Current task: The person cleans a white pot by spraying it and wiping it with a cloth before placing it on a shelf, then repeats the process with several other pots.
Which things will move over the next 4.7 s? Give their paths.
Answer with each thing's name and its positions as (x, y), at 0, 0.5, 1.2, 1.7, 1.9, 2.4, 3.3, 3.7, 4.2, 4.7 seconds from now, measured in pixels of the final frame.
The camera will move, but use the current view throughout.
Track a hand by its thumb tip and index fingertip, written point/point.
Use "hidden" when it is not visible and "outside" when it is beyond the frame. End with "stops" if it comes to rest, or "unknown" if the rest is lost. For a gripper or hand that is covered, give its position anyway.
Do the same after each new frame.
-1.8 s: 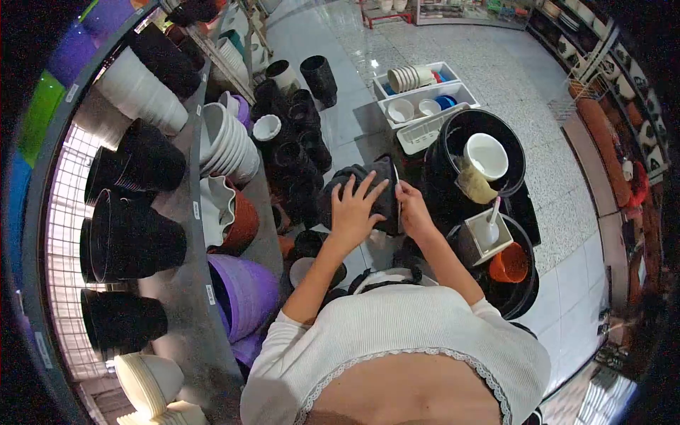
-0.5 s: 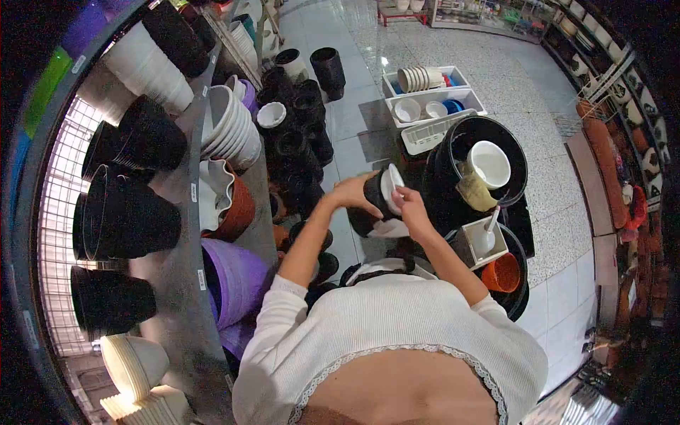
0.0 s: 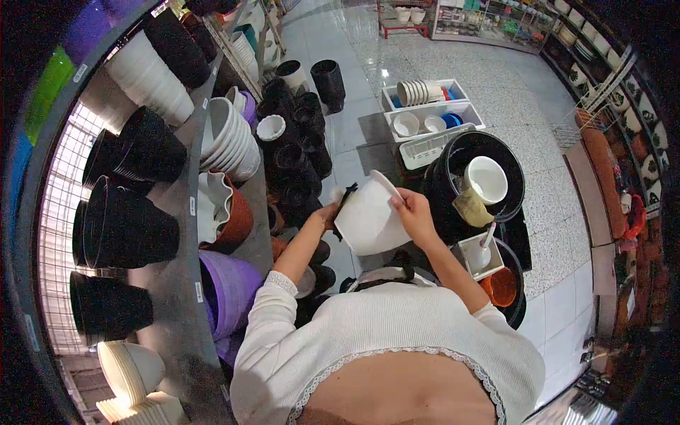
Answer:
white plastic pot: (372, 216) (368, 215) (368, 214) (378, 219) (400, 207) (440, 209) (489, 147) (317, 158) (149, 404) (108, 405)
dark grey and olive cloth: (344, 202) (347, 213) (363, 179) (343, 224) (368, 237) (388, 173) (447, 180) (468, 184) stops
left hand: (347, 198)/(354, 203) (352, 220)/(348, 200) (360, 232)/(365, 204) (337, 215)/(345, 202) (362, 208)/(366, 205) (418, 201)/(413, 183) (456, 139)/(451, 144) (299, 192)/(289, 175) (184, 420)/(161, 410) outside
right hand: (392, 199)/(390, 193) (385, 195)/(385, 195) (383, 195)/(381, 188) (392, 247)/(390, 232) (416, 233)/(420, 218) (444, 218)/(446, 205) (491, 196)/(485, 174) (366, 194)/(345, 180) (171, 351)/(147, 322) (116, 377)/(99, 359)

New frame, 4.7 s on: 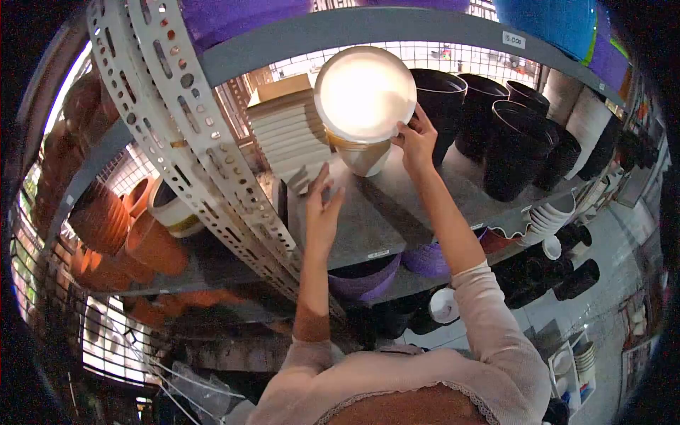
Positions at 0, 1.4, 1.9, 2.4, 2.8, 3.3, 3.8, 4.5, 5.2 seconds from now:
white plastic pot: (364, 98) (344, 105) stops
white plastic pot: outside outside outside outside outside outside outside (591, 386) (561, 305)
white spray bottle with pink nozzle: outside outside outside outside outside outside outside outside (529, 388)
left hand: (342, 187)/(329, 165) (427, 165)/(412, 139) (515, 356)/(516, 357) (541, 407)/(547, 405) outside outside outside (609, 363)/(605, 368) (557, 285)/(562, 289)
right hand: (397, 122)/(410, 103) (487, 302)/(485, 295) (541, 360)/(541, 362) outside outside outside outside outside (539, 385)/(547, 375)

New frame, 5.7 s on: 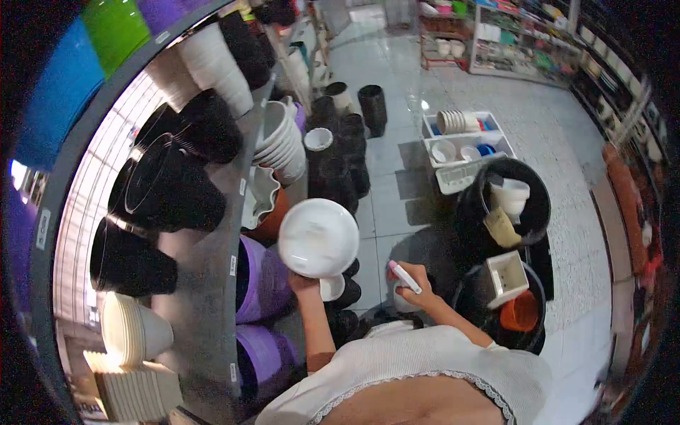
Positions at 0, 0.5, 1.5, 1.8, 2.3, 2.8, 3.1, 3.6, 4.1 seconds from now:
white plastic pot: (319, 238) (370, 246) (455, 187) (451, 188) (434, 177) (421, 186) (409, 191) (405, 235) (377, 232)
dark grey and olive cloth: (495, 181) (495, 181) (495, 181) (495, 181) (496, 179) (473, 129) (420, 184) (395, 217) (390, 231)
white spray bottle with pink nozzle: (405, 285) (440, 301) (515, 261) stops
left hand: (288, 259)/(297, 245) (337, 239)/(346, 237) (450, 179)/(447, 177) (446, 178)/(443, 176) (427, 173)/(422, 169) (407, 174)/(408, 177) (393, 179)/(400, 185) (375, 210)/(381, 215) (356, 214)/(358, 222)
right hand: (400, 288)/(394, 276) (433, 301)/(433, 290) (508, 260)/(522, 243) (532, 218)/(538, 209) (491, 180)/(493, 177) (479, 139)/(481, 133) (431, 197)/(427, 167) (400, 230)/(394, 206) (395, 245)/(388, 224)

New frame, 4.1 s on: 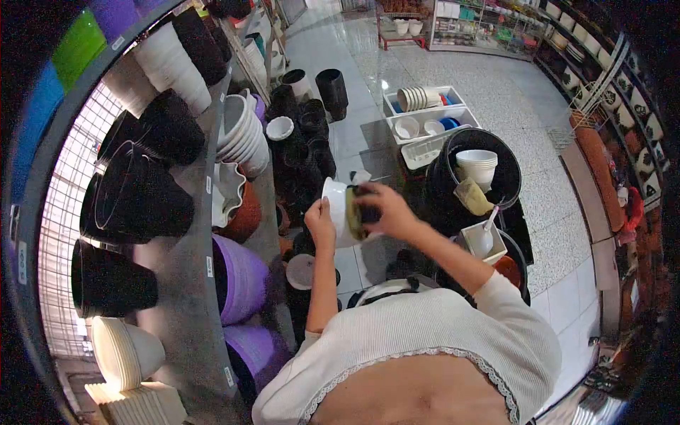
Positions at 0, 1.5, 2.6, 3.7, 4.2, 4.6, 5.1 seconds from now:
white plastic pot: (348, 212) (367, 184) (345, 187) (368, 200) (372, 214) (370, 214) (359, 209)
dark grey and olive cloth: (361, 210) (386, 163) (350, 176) (349, 177) (362, 173) (356, 186) (368, 187)
left hand: (325, 198)/(328, 205) (336, 178)/(338, 182) (320, 171)/(328, 170) (347, 198)/(344, 204) (352, 223)/(346, 229) (371, 235)/(359, 227) (373, 226)/(362, 219)
right hand: (368, 224)/(358, 203) (386, 161)/(379, 169) (360, 207)/(349, 193) (360, 185)/(347, 167) (367, 179)/(349, 170) (357, 190)/(347, 173) (370, 197)/(364, 167)

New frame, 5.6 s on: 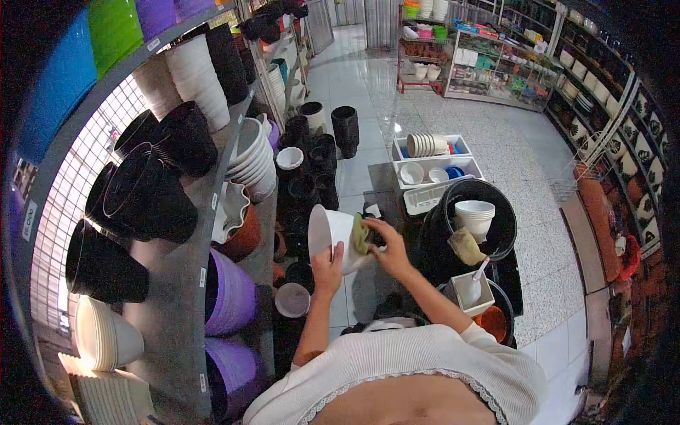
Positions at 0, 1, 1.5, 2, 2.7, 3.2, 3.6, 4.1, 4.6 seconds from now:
white plastic pot: (338, 239) (333, 240) (344, 226) (368, 210) (439, 208) (419, 203) (349, 203) (194, 330) (68, 343)
dark grey and olive cloth: (365, 235) (348, 243) (347, 274) (389, 234) (456, 233) (465, 240) stops
left hand: (342, 242)/(334, 261) (316, 234)/(321, 245) (310, 239)/(321, 249) (340, 226)/(349, 234) (410, 211)/(408, 223) (388, 204)/(388, 221) (343, 221)/(338, 235) (255, 330)/(246, 336) (155, 404)/(128, 407)
right hand: (366, 244)/(368, 222) (350, 268)/(337, 250) (373, 227)/(366, 231) (398, 229)/(393, 230) (476, 228)/(476, 225) (450, 241)/(460, 231) (372, 191)/(370, 180) (228, 283)/(216, 272) (89, 316)/(79, 295)

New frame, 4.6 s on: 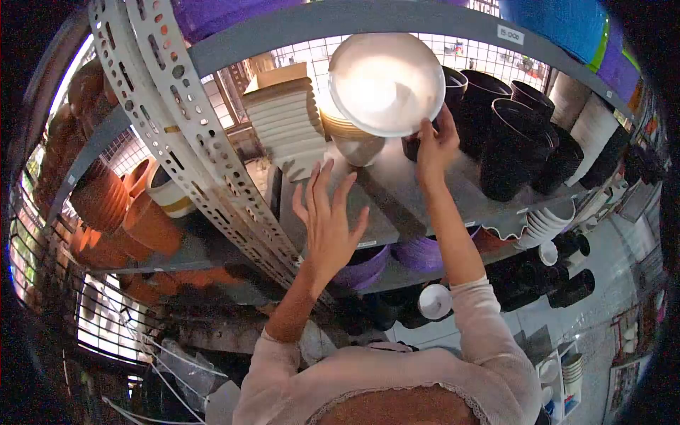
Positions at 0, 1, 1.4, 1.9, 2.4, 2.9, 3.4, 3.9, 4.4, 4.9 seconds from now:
white plastic pot: (386, 85) (369, 96) (362, 99) (411, 106) hidden hidden hidden hidden hidden hidden
white plastic pot: outside outside outside outside outside outside outside (537, 418) (515, 373) (522, 366)
left hand: (364, 210)/(351, 175) (390, 126)/(374, 101) (374, 112)/(383, 108) (446, 213)/(446, 205) (510, 351)/(507, 353) (538, 407)/(536, 407) (535, 413)/(531, 413) outside/(556, 422) (540, 373)/(537, 370) (550, 352)/(547, 354)
right hand: (426, 116)/(438, 100) (468, 228)/(465, 222) (461, 238)/(457, 233) (479, 279)/(483, 279) (524, 391)/(525, 391) outside outside outside outside outside

